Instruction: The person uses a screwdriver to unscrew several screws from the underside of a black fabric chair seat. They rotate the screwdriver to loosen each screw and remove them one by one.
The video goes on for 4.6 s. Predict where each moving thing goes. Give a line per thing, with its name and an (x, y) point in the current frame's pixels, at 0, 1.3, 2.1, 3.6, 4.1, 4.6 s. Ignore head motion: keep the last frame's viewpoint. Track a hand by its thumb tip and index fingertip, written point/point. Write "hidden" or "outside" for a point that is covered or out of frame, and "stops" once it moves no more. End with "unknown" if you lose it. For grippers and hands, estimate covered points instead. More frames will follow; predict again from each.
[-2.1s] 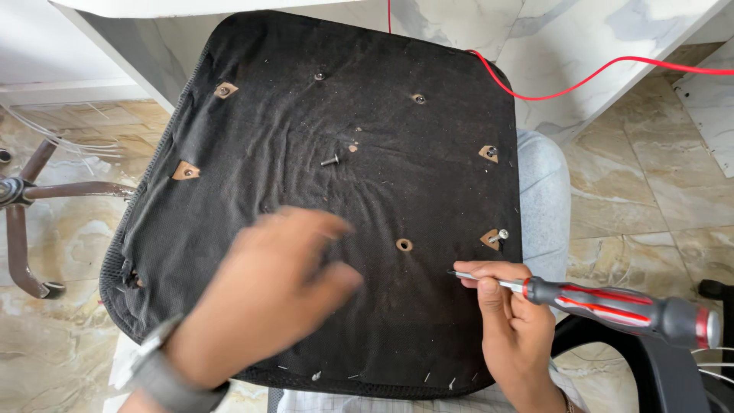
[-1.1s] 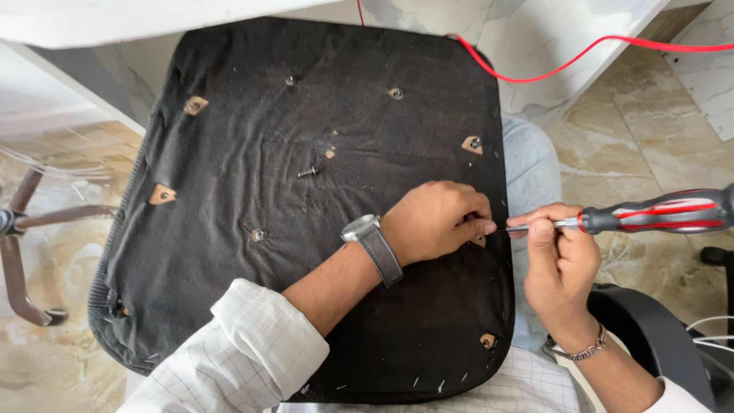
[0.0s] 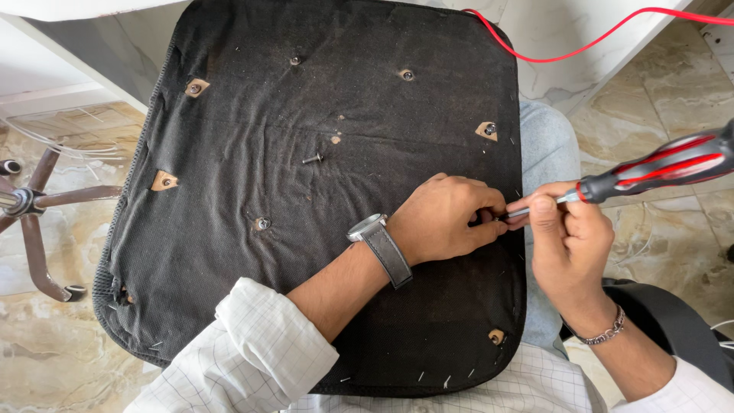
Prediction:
red and grey screwdriver: (631, 177) (621, 149) (593, 152) (605, 147) (592, 140) (595, 140)
right hand: (536, 196)/(529, 198) (528, 190)/(520, 198) (515, 204)/(513, 201) (521, 198)/(512, 191) (512, 199)/(514, 193) (515, 199)/(507, 198)

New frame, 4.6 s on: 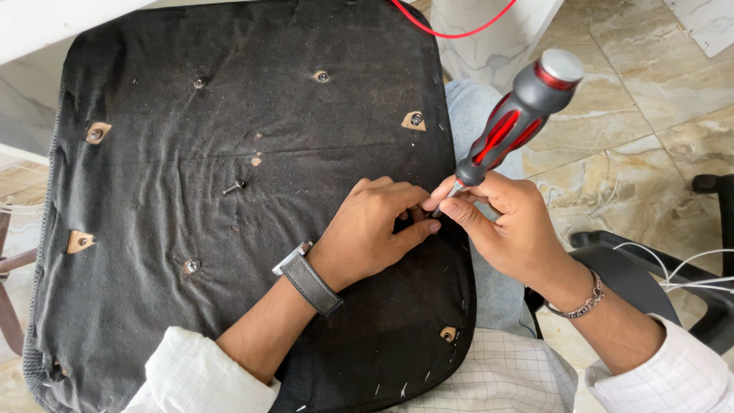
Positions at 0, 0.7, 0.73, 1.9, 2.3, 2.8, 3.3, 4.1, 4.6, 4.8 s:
red and grey screwdriver: (505, 132) (506, 136) (504, 137) (502, 131) (516, 149) (508, 143) (507, 148) (501, 131) (503, 159) (492, 138)
right hand: (441, 202)/(436, 200) (451, 201)/(447, 200) (451, 202)/(446, 201) (441, 204)/(440, 194) (439, 208)/(436, 207) (439, 205)/(437, 203) (437, 208)/(436, 207) (442, 202)/(430, 190) (434, 209)/(424, 197) (440, 203)/(423, 189)

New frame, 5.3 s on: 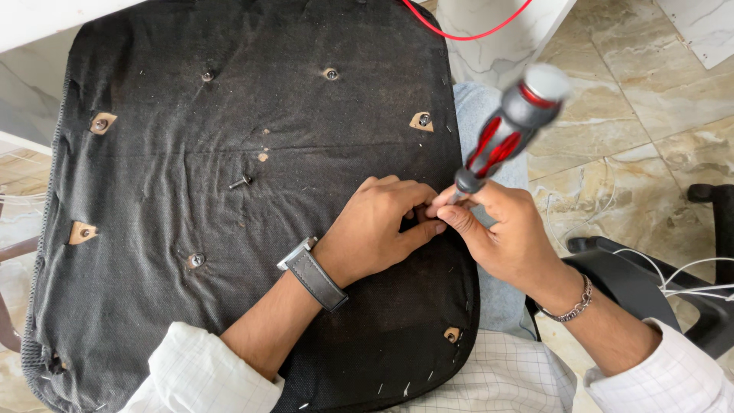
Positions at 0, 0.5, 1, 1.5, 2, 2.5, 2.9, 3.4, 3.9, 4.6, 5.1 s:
red and grey screwdriver: (498, 142) (505, 143) (491, 136) (488, 162) (452, 169) (510, 154) (510, 145) (511, 158) (509, 161) (507, 146) (503, 150)

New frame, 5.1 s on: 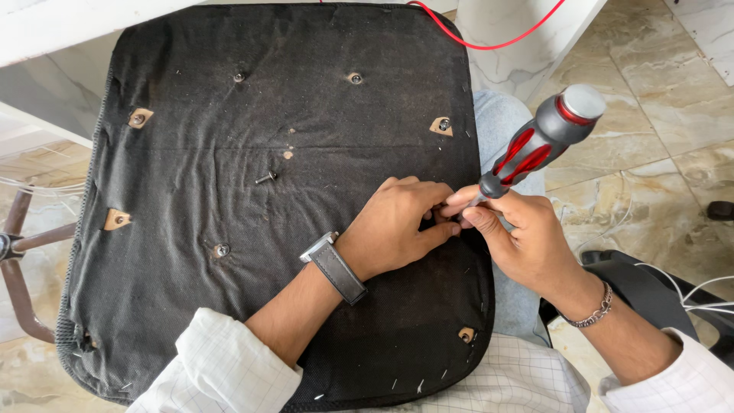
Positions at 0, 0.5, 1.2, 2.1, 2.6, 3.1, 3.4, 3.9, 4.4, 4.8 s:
red and grey screwdriver: (525, 154) (526, 147) (537, 163) (502, 158) (487, 148) (512, 154) (492, 175) (496, 181) (522, 166) (445, 159)
right hand: (466, 209)/(455, 202) (465, 209)/(459, 209) (460, 217)/(456, 210) (460, 215)/(453, 209) (457, 212)/(449, 206) (458, 207)/(448, 201) (447, 219)/(453, 214) (447, 221)/(452, 212) (457, 215)/(455, 211) (450, 216)/(455, 207)

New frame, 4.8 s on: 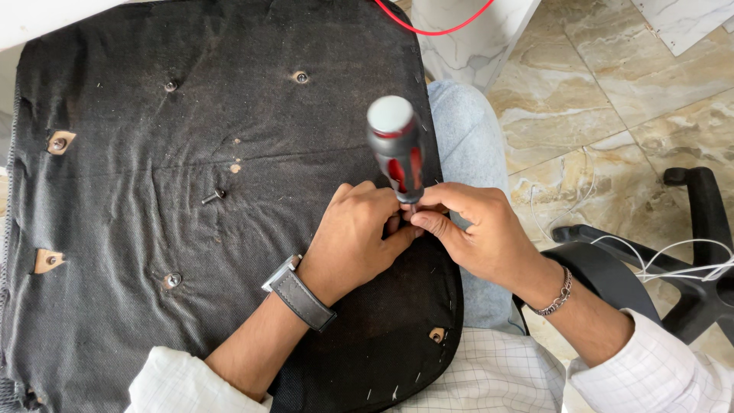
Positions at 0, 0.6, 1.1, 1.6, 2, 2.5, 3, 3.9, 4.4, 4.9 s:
red and grey screwdriver: (401, 163) (478, 152) (467, 146) (460, 149) (457, 159) (460, 158) (446, 172) (422, 171) (445, 161) (458, 160)

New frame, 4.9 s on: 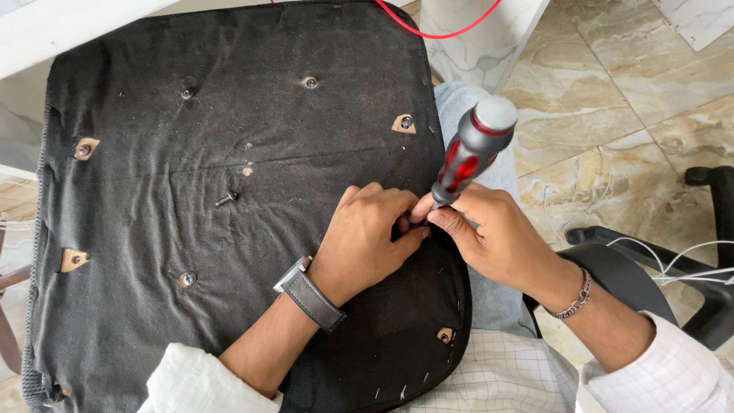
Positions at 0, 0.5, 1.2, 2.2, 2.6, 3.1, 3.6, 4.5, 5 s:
red and grey screwdriver: (466, 161) (477, 167) (494, 162) (473, 151) (476, 160) (461, 181) (459, 164) (452, 157) (440, 171)
right hand: (428, 215)/(422, 214) (429, 220)/(415, 210) (434, 218)/(417, 212) (430, 222)/(419, 214) (432, 225)/(423, 216) (420, 229)/(416, 215) (421, 222)/(411, 216) (423, 220)/(412, 214) (419, 226)/(412, 213)

